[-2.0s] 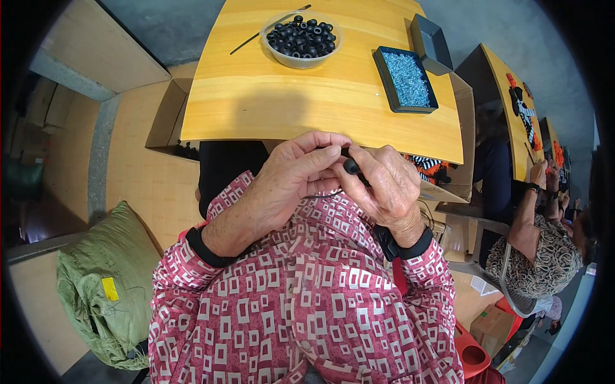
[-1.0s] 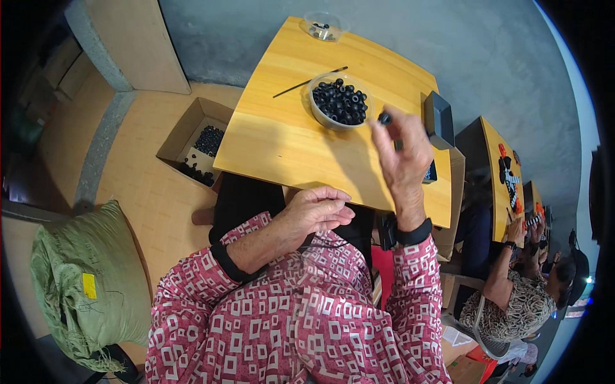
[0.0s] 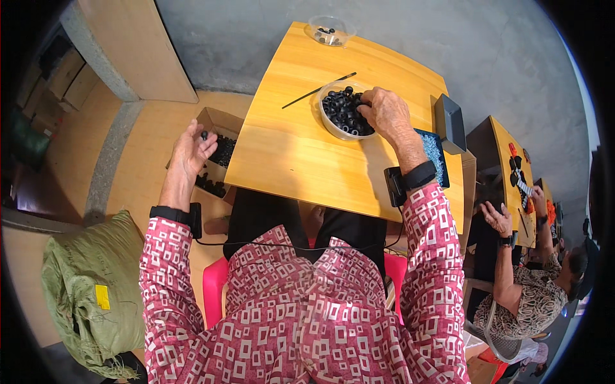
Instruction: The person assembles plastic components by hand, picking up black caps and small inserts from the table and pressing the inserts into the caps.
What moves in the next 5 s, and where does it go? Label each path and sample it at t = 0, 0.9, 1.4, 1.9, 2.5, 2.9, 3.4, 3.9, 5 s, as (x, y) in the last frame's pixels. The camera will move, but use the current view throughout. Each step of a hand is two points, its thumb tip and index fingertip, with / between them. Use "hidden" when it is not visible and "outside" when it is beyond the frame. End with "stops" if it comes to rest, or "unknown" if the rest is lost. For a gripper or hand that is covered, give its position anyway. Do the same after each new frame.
round black cap: hidden (357, 177) hidden hidden hidden (303, 175) (331, 163) (361, 160) hidden
left hand: (195, 120)/(204, 125) (352, 174)/(355, 170) (381, 208)/(387, 204) (243, 232)/(253, 230) (227, 208)/(235, 208) (296, 176)/(303, 171) (325, 163)/(331, 158) (357, 159)/(361, 156) unknown
right hand: (365, 107)/(366, 100) (405, 164)/(406, 147) (457, 195)/(460, 185) (358, 200)/(357, 197) (339, 179)/(343, 179) (400, 154)/(400, 152) (433, 149)/(432, 140) (440, 135)/(442, 129) (448, 140)/(449, 134)

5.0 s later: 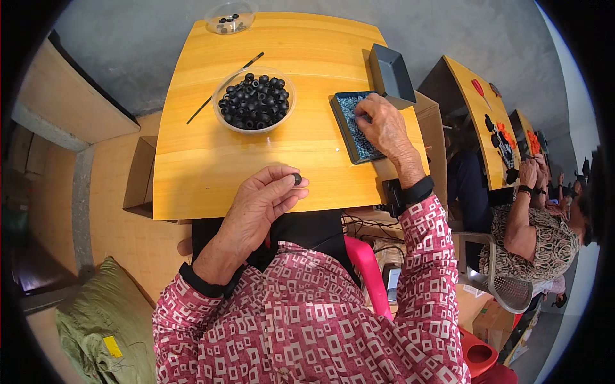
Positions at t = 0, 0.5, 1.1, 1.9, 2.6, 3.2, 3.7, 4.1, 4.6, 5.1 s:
round black cap: hidden (304, 178) (287, 181) (292, 191) (306, 196) (285, 194) (284, 195) (282, 196) stops
small translucent blue insert: hidden (362, 120) (287, 176) (296, 190) (315, 193) (293, 202) (291, 200) (289, 200) (285, 199) (279, 198)
right hand: (360, 120)/(361, 112) (366, 121)/(368, 118) (299, 180)/(298, 174) (301, 194)/(301, 189) (319, 198)/(319, 191) (298, 207)/(299, 201) (294, 204)/(298, 201) (294, 205)/(299, 202) (291, 205)/(296, 203) (285, 205)/(288, 203)

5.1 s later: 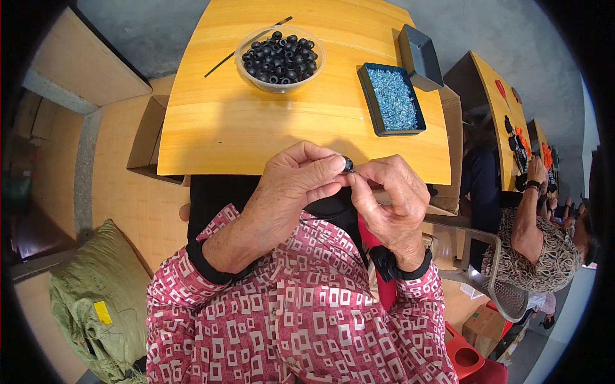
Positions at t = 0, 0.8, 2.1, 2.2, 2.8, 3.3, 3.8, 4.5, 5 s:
round black cap: (347, 164) (275, 187) (298, 188) (300, 182) (328, 181) (334, 168) (271, 162) (322, 186) (311, 183)
small translucent blue insert: (351, 167) (277, 193) (304, 195) (305, 190) (333, 188) (339, 173) (274, 165) (324, 189) hidden
black cylindrical plastic piece: hidden hidden hidden hidden hidden outside (289, 148) (337, 185) (318, 193)
left hand: (332, 156)/(335, 158) (259, 176)/(269, 179) (270, 177)/(286, 170) (274, 171)/(289, 165) (304, 171)/(315, 169) (308, 155)/(319, 154) (251, 157)/(265, 155) (302, 179)/(313, 179) (295, 178)/(303, 176)
right hand: (356, 178)/(364, 177) (294, 184)/(309, 188) outside outside (305, 1)/outside outside (293, 158)/(293, 136) (340, 197)/(344, 185) (317, 206)/(327, 195)

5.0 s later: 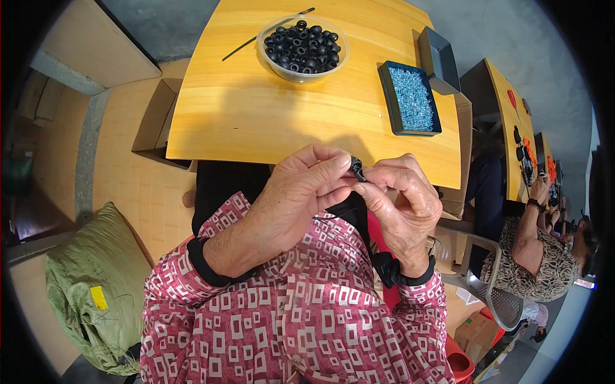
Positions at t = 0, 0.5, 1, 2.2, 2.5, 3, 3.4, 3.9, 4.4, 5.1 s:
round black cap: (354, 164) (361, 165) (361, 163) (369, 181) (369, 183) (372, 179) (375, 180) (367, 177) (371, 177) (372, 185)
black cylindrical plastic piece: (360, 175) (365, 171) (371, 167) (377, 176) (378, 179) (382, 177) (387, 174) (375, 174) (379, 175) hidden
left hand: (337, 157)/(345, 157) (346, 157)/(349, 159) (346, 155)/(352, 155) (364, 185)/(367, 172) (364, 188)/(367, 174) (367, 185)/(369, 171) (370, 187)/(372, 173) (364, 184)/(365, 170) (364, 180)/(367, 170) (368, 177)/(372, 175)
right hand: (358, 188)/(371, 176) (367, 184)/(375, 175) (374, 176)/(380, 169) (383, 183)/(385, 173) (384, 184)/(386, 175) (385, 183)/(388, 172) (390, 181)/(394, 171) (376, 183)/(383, 170) (373, 187)/(385, 167) (371, 195)/(382, 173)

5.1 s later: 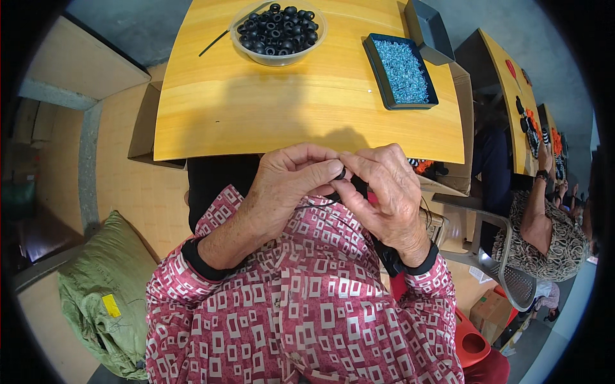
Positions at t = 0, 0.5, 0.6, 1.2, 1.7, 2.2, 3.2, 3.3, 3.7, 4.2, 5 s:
round black cap: (340, 173) (341, 181) (339, 180) (334, 189) (333, 176) (134, 120) hidden hidden hidden hidden hidden
round black cap: hidden hidden hidden hidden hidden hidden hidden hidden hidden outside (333, 109)
left hand: (333, 164)/(341, 159) (331, 176)/(339, 172) (330, 176)/(338, 171) (327, 186)/(329, 163) (312, 168)/(321, 153) (118, 121)/(139, 100) (79, 88)/(89, 74) (76, 86)/(91, 67) (123, 79)/(153, 59) (160, 40)/(193, 28) (322, 112)/(331, 91)
right hand: (342, 185)/(349, 156) (338, 189)/(346, 157) (338, 189)/(348, 158) (332, 191)/(341, 174) (325, 183)/(334, 166) (258, 165)/(241, 113) (440, 40)/(438, 35) (407, 8)/(406, 2) outside outside (466, 73)/(468, 63)

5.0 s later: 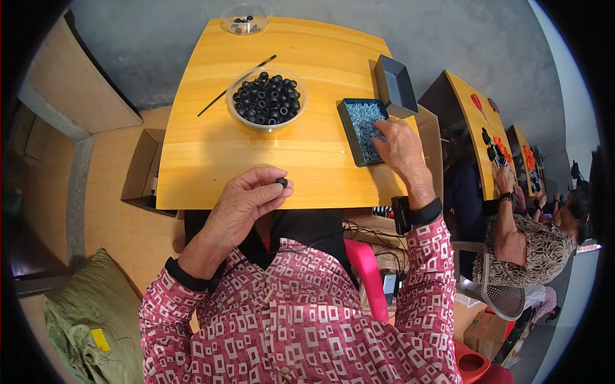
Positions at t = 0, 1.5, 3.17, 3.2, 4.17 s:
round black cap: (282, 182) (293, 191) (215, 187) (215, 187) hidden
left hand: (276, 185)/(281, 173) (287, 192)/(292, 182) (207, 190)/(220, 180) (207, 190)/(220, 180) unknown
right hand: (378, 136)/(379, 129) (368, 138)/(369, 136) (236, 70)/(233, 64) (234, 69)/(231, 62) (223, 91)/(219, 77)

